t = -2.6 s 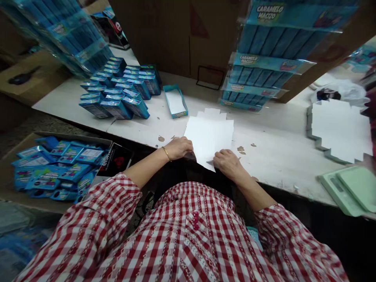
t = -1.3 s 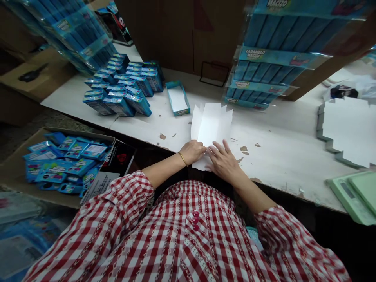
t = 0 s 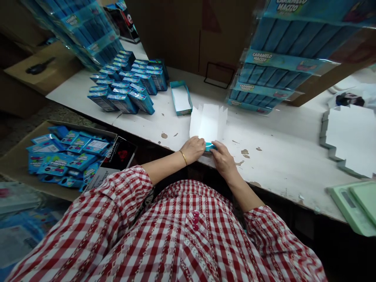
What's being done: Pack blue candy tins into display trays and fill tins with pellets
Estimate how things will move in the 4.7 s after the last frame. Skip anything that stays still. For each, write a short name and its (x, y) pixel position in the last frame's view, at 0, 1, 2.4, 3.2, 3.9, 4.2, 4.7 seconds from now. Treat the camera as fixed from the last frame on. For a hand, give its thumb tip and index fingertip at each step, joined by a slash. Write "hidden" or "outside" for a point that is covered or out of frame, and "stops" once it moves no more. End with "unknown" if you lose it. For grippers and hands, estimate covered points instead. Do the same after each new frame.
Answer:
white and blue foldable cardboard tray: (208, 128) (206, 129) (197, 162) (200, 164) (198, 166) stops
left hand: (204, 147)/(204, 146) (204, 153)/(203, 153) (186, 145)/(195, 135) (199, 142)/(205, 140) (199, 139)/(195, 127) (198, 139)/(195, 134) (196, 132)/(195, 137)
right hand: (213, 153)/(207, 149) (213, 152)/(214, 154) (215, 137)/(213, 138) (210, 137)/(206, 136) (207, 140)/(211, 128) (207, 140)/(209, 135) (204, 137)/(205, 140)

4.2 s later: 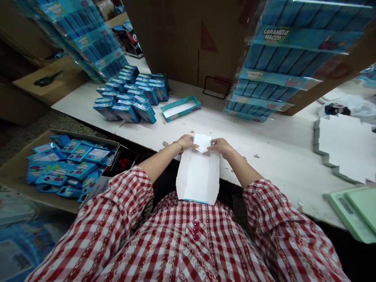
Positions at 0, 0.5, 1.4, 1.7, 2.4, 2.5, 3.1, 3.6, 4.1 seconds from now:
white and blue foldable cardboard tray: (199, 174) (198, 174) (197, 174) (206, 150) (210, 144) (210, 143) (220, 153) (219, 153) (217, 155)
left hand: (198, 147)/(196, 142) (196, 141)/(196, 146) (194, 144)/(194, 143) (201, 162)/(203, 152) (201, 153)/(202, 148) (201, 153)/(199, 151) (200, 157)/(210, 149) (214, 158)/(209, 152) (212, 159)/(205, 156)

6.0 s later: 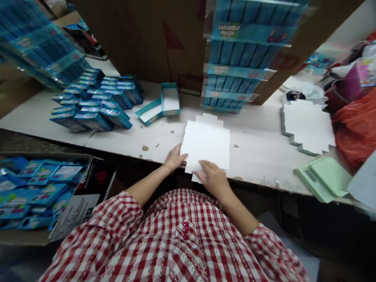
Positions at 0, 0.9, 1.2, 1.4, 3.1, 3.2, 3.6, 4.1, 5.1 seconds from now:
white and blue foldable cardboard tray: (206, 146) (180, 148) (181, 145) (181, 144) (178, 142) (180, 141) (182, 144) (178, 157) (184, 173)
left hand: (192, 154)/(187, 147) (182, 162)/(177, 165) (186, 162)/(183, 162) (189, 160)/(187, 161) unknown
right hand: (199, 171)/(201, 163) (197, 161)/(197, 164) (193, 160)/(193, 163) (191, 166)/(190, 162) (196, 159)/(192, 152) (198, 157)/(195, 149) (195, 143)/(192, 142) (182, 164)/(185, 160) (201, 144)/(195, 139)

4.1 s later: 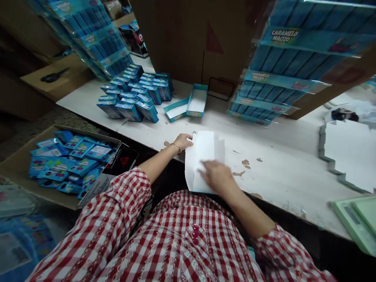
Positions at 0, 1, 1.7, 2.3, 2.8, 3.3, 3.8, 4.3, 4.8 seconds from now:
white and blue foldable cardboard tray: (204, 161) (209, 176) (207, 176) (207, 177) (205, 177) (205, 178) (203, 178) (204, 178) (209, 160)
left hand: (193, 144)/(193, 139) (201, 150)/(204, 151) (201, 149)/(205, 150) (204, 147)/(205, 149) (204, 152)/(202, 144) (205, 150)/(202, 148) (202, 152)/(203, 149) (201, 150)/(202, 149) (209, 160)/(209, 144)
right hand: (202, 167)/(204, 163) (223, 150)/(216, 143) (215, 150)/(208, 147) (217, 151)/(213, 151) (216, 151)/(217, 140) (213, 146)/(215, 150) (211, 154)/(208, 149) (207, 151)/(205, 149) (222, 152)/(221, 148)

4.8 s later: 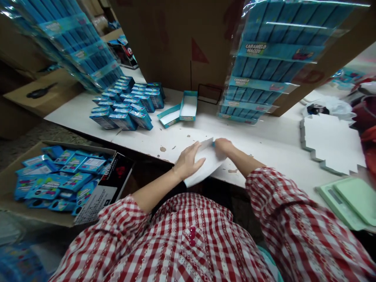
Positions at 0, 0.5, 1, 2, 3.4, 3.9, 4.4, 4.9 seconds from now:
white and blue foldable cardboard tray: (204, 161) (205, 147) (203, 149) (216, 154) (182, 100) stops
white and blue foldable cardboard tray: (333, 143) (333, 143) (333, 143) (333, 143) (336, 138) (250, 158) (216, 155) (217, 157)
left hand: (203, 160)/(203, 145) (199, 160)/(204, 151) (201, 158)/(195, 157) (211, 162)/(206, 158) (193, 126)/(190, 121) (216, 173)/(221, 155) (199, 176)/(205, 171) (196, 167)/(199, 169)
right hand: (216, 151)/(215, 148) (213, 163)/(214, 150) (208, 160)/(212, 159) (219, 166)/(221, 162) (309, 141)/(315, 146) (225, 167)/(225, 168) (235, 186)/(227, 170) (229, 185)/(224, 174)

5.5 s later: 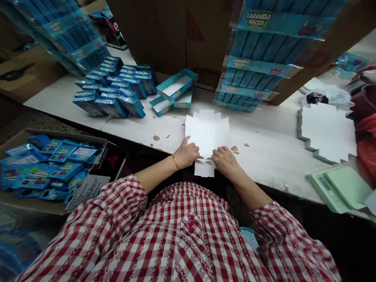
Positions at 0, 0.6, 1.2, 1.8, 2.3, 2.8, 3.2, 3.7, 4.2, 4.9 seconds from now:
white and blue foldable cardboard tray: (207, 141) (208, 137) (205, 132) (201, 131) (203, 132) (202, 134) (204, 133) (204, 132) (205, 133) (198, 145)
left hand: (195, 153)/(194, 157) (205, 154)/(203, 157) (206, 154)/(202, 156) (201, 152)/(201, 150) (203, 151)/(205, 147) (204, 158)/(204, 157) (203, 152)/(203, 155) (196, 147)/(198, 145) (196, 148)/(193, 140) (190, 127)/(179, 118)
right hand: (214, 157)/(215, 161) (210, 168)/(207, 156) (214, 157)/(208, 147) (214, 157)/(209, 151) (213, 161)/(212, 149) (212, 158)/(210, 147) (209, 155)/(209, 160) (204, 154)/(204, 156) (202, 152)/(201, 152) (196, 175)/(193, 173)

